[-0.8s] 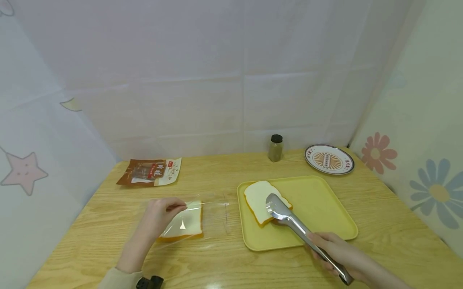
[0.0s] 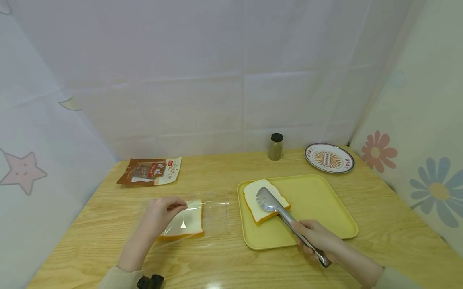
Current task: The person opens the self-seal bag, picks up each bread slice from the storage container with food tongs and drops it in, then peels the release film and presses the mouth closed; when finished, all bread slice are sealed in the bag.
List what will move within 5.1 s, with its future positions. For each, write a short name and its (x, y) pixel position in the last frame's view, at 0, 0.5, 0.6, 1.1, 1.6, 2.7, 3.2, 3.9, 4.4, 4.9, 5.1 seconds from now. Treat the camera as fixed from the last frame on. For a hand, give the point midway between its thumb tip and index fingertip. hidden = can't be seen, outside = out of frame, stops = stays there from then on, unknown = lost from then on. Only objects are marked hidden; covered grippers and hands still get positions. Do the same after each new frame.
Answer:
metal food tongs: (292, 224) (294, 224) (295, 223) (298, 217) (295, 213) (277, 217) (270, 216) (261, 214) (250, 214) (246, 214) (243, 215)
white bread slice: (265, 201) (266, 200) (266, 199) (263, 198) (254, 203) (236, 220) (230, 219) (220, 218) (211, 219) (207, 220) (204, 220)
right hand: (285, 230) (287, 229) (289, 229) (296, 223) (291, 217) (275, 221) (268, 219) (260, 217) (249, 217) (245, 218) (242, 218)

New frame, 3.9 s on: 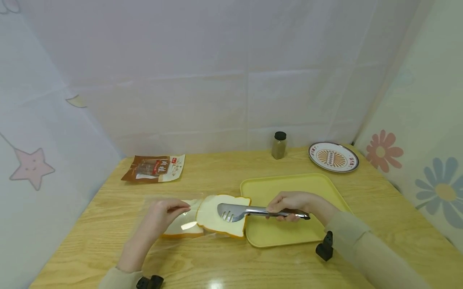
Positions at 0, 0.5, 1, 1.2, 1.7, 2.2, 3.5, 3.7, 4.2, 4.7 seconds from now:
metal food tongs: (263, 212) (252, 212) (249, 212) (245, 213) (239, 211) (235, 212) (219, 209) (220, 209) (232, 207) (242, 206)
white bread slice: (223, 215) (213, 217) (210, 218) (206, 218) (201, 217) (197, 216) (184, 214) stops
left hand: (183, 210) (184, 209) (185, 208) (185, 208) (185, 207) (186, 208) (184, 199) stops
right hand: (262, 216) (252, 215) (248, 216) (245, 216) (239, 216) (234, 216) (217, 212) (218, 212) (229, 211) (240, 210)

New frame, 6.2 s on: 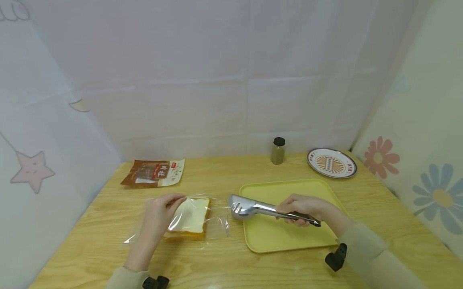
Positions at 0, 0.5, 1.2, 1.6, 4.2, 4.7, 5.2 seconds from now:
metal food tongs: (273, 211) (297, 211) (343, 204) (374, 206) hidden (376, 207) (376, 207)
right hand: (272, 215) (295, 217) (344, 213) (371, 207) unknown

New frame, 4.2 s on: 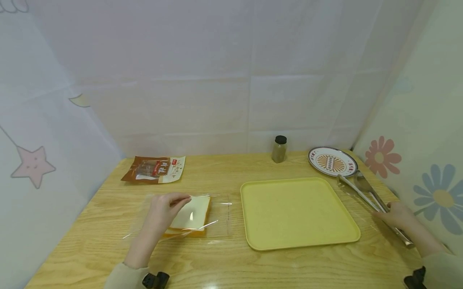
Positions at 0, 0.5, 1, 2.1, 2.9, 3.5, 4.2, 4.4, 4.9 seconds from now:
left hand: (184, 199) (184, 199) (184, 199) (185, 199) (186, 202) (189, 206) (202, 186) (204, 188) (206, 196)

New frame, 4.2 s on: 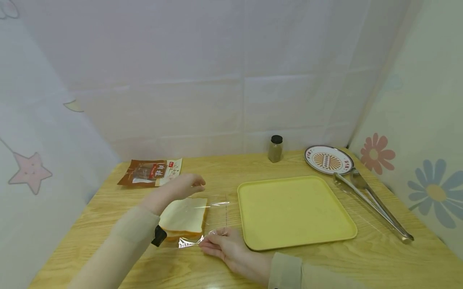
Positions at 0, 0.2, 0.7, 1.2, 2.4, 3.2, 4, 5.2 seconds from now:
white bread slice: (183, 217) (183, 217) (183, 217) (183, 217) (187, 206) (193, 176) (193, 190) (189, 210)
white bread slice: (182, 237) (182, 237) (182, 237) (182, 237) (190, 202) (192, 170) (193, 183) (188, 203)
clear self-seal plastic bag: (183, 222) (184, 221) (184, 222) (182, 224) (193, 205) (194, 165) (192, 178) (191, 196)
left hand: (199, 187) (201, 190) (204, 198) (202, 199) (173, 168) (152, 146) (150, 163) (142, 175)
right hand: (200, 237) (199, 237) (201, 236) (201, 235) (221, 187) (223, 138) (223, 149) (227, 162)

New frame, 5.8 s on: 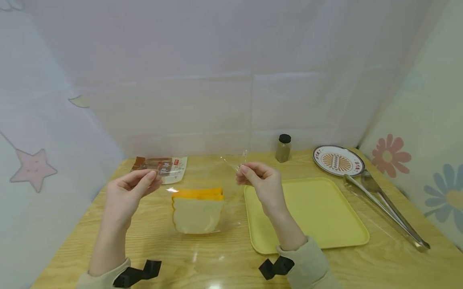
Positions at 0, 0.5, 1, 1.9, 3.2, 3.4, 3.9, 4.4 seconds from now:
white bread slice: (198, 216) (200, 218) (201, 219) (205, 220) (207, 224) stops
white bread slice: (198, 209) (200, 210) (201, 211) (205, 212) (206, 216) stops
clear self-seal plastic bag: (198, 199) (202, 201) (204, 202) (206, 202) (208, 206) stops
left hand: (152, 173) (156, 173) (156, 173) (157, 174) (162, 175) stops
right hand: (235, 168) (237, 171) (238, 172) (241, 170) (188, 170) (171, 170) (162, 169) (158, 171)

